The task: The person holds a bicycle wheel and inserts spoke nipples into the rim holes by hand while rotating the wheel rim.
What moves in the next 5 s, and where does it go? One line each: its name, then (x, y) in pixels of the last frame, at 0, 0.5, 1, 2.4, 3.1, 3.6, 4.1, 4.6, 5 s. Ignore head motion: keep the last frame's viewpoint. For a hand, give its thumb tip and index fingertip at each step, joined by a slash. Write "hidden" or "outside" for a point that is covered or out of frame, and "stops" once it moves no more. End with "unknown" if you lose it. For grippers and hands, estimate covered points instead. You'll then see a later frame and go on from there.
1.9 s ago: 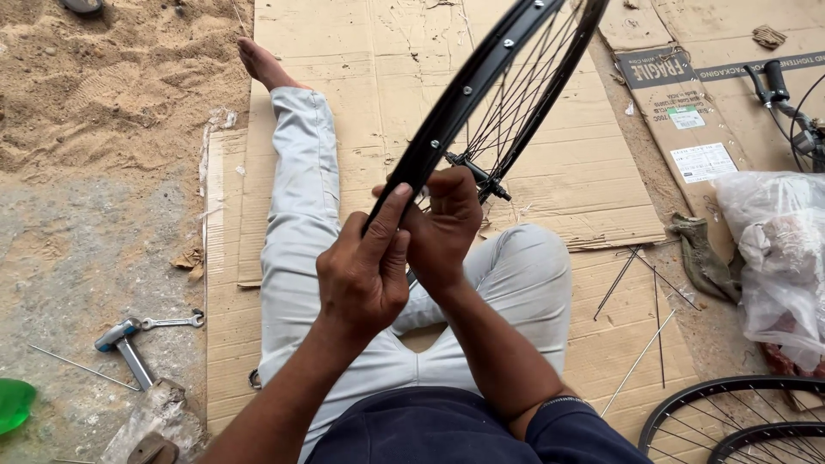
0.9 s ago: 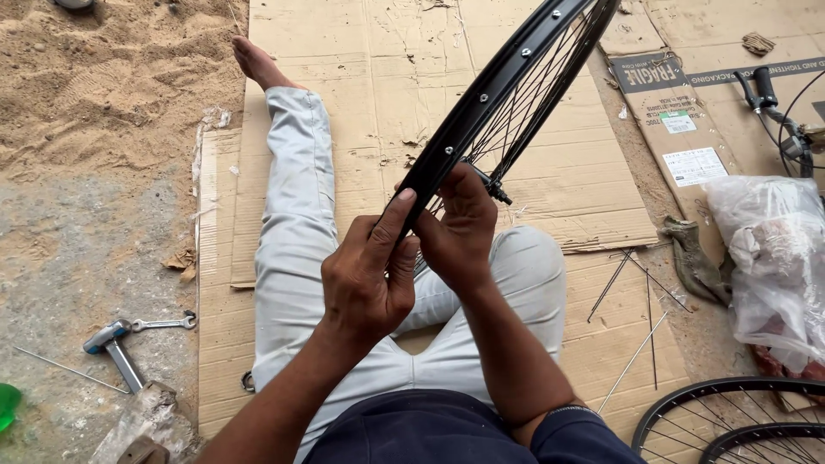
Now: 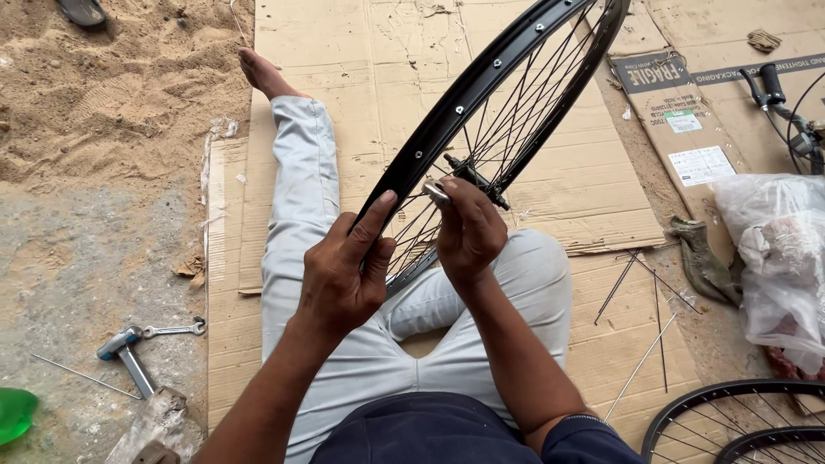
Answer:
small round metal spoke wrench: (436, 193) (405, 211) (409, 210) (429, 219) (468, 206) (403, 201) (409, 208) (414, 213) (407, 220)
left hand: (394, 238)/(388, 195) (386, 242)/(384, 196) (387, 246)/(384, 203) (411, 254)/(408, 209) (410, 238)/(399, 190) (387, 236)/(382, 191) (399, 239)/(394, 195) (404, 245)/(400, 202) (394, 249)/(392, 206)
right hand: (449, 191)/(455, 181) (399, 216)/(403, 194) (386, 211)/(386, 190) (404, 211)/(431, 203) (443, 203)/(469, 169) (399, 206)/(377, 189) (384, 222)/(383, 196) (400, 227)/(392, 196) (400, 230)/(384, 200)

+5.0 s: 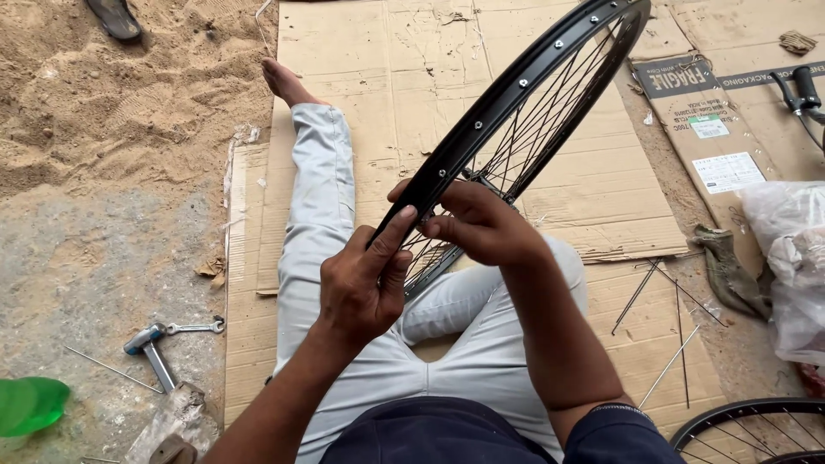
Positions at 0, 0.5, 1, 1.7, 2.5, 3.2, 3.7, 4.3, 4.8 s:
black spoked bicycle wheel: (509, 142) (520, 135) (502, 144) (502, 138) (520, 135) (520, 123) (491, 133) (501, 131) (508, 135)
small round metal spoke wrench: (424, 222) (456, 176) (413, 202) (431, 213) (447, 214) hidden hidden hidden hidden
left hand: (411, 251)/(410, 208) (409, 253)/(404, 210) (395, 234)/(393, 195) (410, 239)/(406, 199) (428, 248)/(427, 208) (451, 231)/(447, 177) (406, 233)/(398, 183) (413, 225)/(408, 178) (422, 237)/(422, 193)
right hand: (417, 232)/(401, 201) (446, 184)/(451, 169) (426, 202)/(414, 187) (404, 213)/(425, 193) (407, 234)/(417, 204) (453, 199)/(482, 162) (418, 196)/(395, 171) (386, 210)/(391, 175) (404, 226)/(402, 187)

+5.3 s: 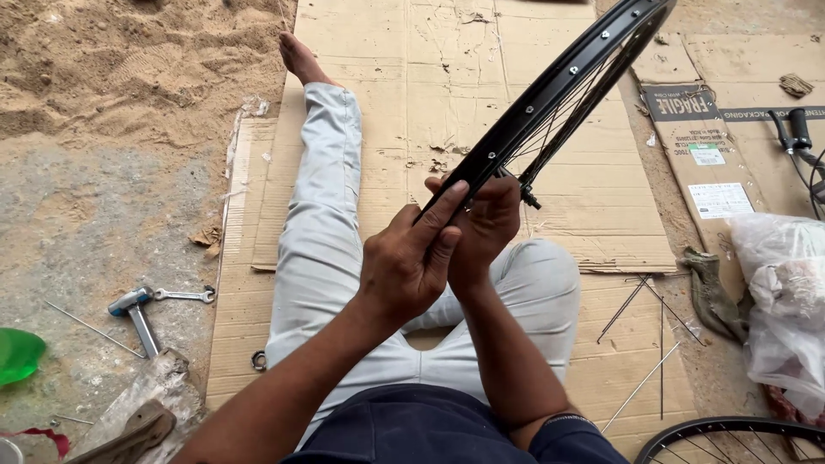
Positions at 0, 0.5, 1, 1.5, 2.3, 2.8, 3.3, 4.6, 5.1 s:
black spoked bicycle wheel: (544, 129) (541, 136) (512, 144) (506, 155) (540, 151) (550, 154) (548, 143) (550, 138) (530, 144)
small round metal spoke wrench: hidden hidden (466, 192) (449, 196) (448, 218) (471, 223) (469, 226) hidden (439, 199)
left hand: (452, 226)/(453, 181) (451, 230)/(453, 188) (413, 227)/(413, 185) (411, 218)/(409, 176) (427, 238)/(431, 202) (447, 243)/(453, 205) (449, 248)/(455, 212) (437, 232)/(443, 190) (430, 215)/(436, 174)
right hand: (430, 199)/(452, 183) (434, 226)/(432, 186) (446, 205)/(480, 170) (434, 206)/(463, 164) (462, 220)/(457, 181) (457, 206)/(463, 185) (471, 218)/(489, 203) (411, 198)/(423, 166) (417, 200)/(427, 169)

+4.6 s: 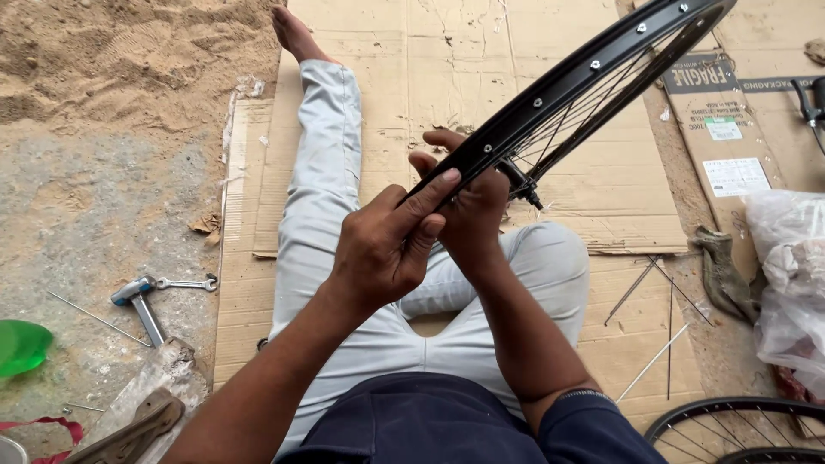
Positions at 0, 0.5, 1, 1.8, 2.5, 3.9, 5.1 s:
black spoked bicycle wheel: (559, 116) (538, 123) (536, 131) (568, 134) (563, 120) (572, 119) (578, 114)
small round metal spoke wrench: hidden (438, 182) (440, 192) (473, 209) hidden (476, 216) (507, 197)
left hand: (437, 216)/(444, 172) (431, 199)/(436, 155) (432, 201)/(438, 159) (453, 221)/(460, 181) (450, 238)/(451, 196) (463, 226)/(472, 186) (482, 215)/(489, 170)
right hand: (410, 181)/(422, 147) (416, 183)/(426, 150) (417, 198)/(423, 161) (448, 189)/(448, 168) (505, 176)/(502, 156) (470, 216)/(463, 180) (473, 205)/(484, 161)

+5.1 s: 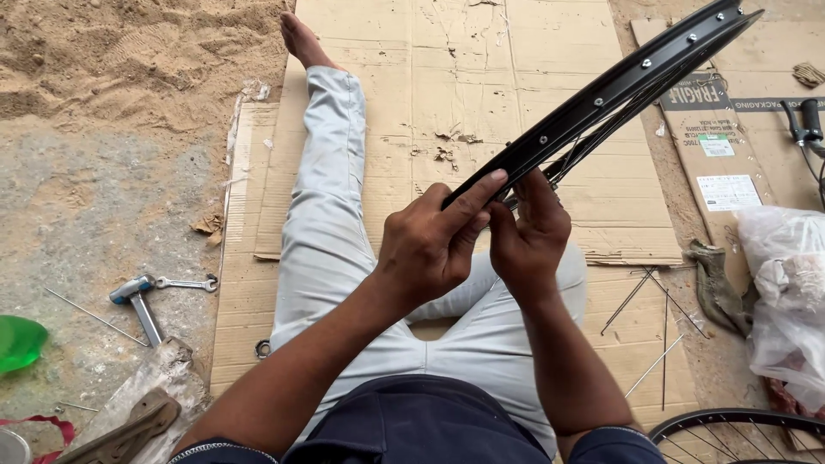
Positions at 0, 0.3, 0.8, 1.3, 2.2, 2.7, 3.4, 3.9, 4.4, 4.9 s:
black spoked bicycle wheel: (586, 121) (561, 126) (583, 137) (578, 126) (578, 131) (565, 117) (549, 134) (479, 194) (421, 217) (402, 199)
small round metal spoke wrench: (511, 201) (515, 216) (499, 205) (482, 193) (480, 195) (509, 156) (461, 173) (462, 162) (423, 157) (384, 152)
left hand: (486, 217)/(496, 173) (446, 222)/(447, 180) (464, 225)/(470, 176) (479, 216)/(483, 168) (472, 222)/(478, 175) (461, 225)/(463, 183) (440, 207)/(447, 163) (429, 192)/(433, 154) (377, 198)/(384, 156) (365, 198)/(363, 143)
right hand: (476, 207)/(489, 164) (495, 204)/(523, 168) (484, 197)/(459, 164) (446, 194)/(464, 157) (470, 190)/(461, 160) (497, 154)/(524, 146) (471, 171)/(458, 168) (439, 159)/(445, 157) unknown

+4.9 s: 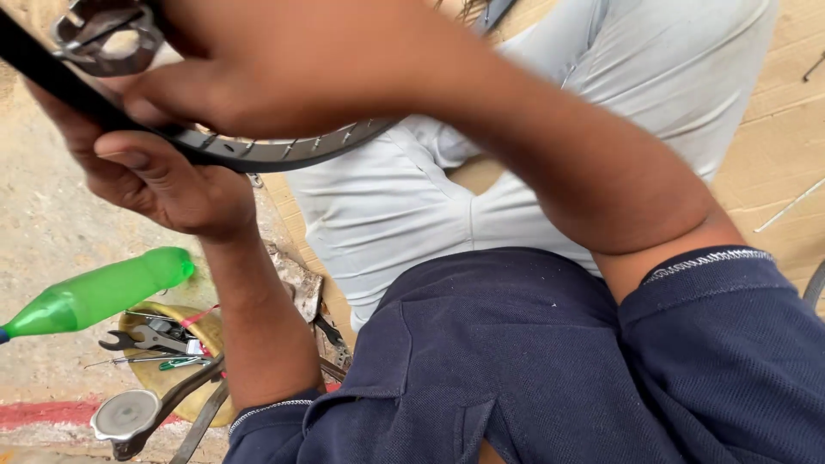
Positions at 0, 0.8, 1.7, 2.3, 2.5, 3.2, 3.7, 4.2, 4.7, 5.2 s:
black spoked bicycle wheel: (245, 84) outside outside outside outside hidden hidden outside hidden hidden
small round metal spoke wrench: (110, 36) (286, 22) outside outside outside (344, 2) (326, 20) (306, 38) hidden hidden
left hand: (154, 147)/(86, 34) (217, 135)/(110, 85) (339, 142)/(251, 78) (303, 122)/(156, 27) (277, 129)/(153, 30) (306, 119)/(195, 24) (349, 144)/(264, 74) (313, 141)/(213, 68) (362, 153)/(281, 94) (345, 150)/(221, 69)
right hand: (134, 66)/(134, 18) (219, 11)/outside (343, 86)/outside (296, 19)/outside (249, 30)/outside (261, 63)/outside (322, 13)/outside (310, 15)/outside (348, 16)/outside outside

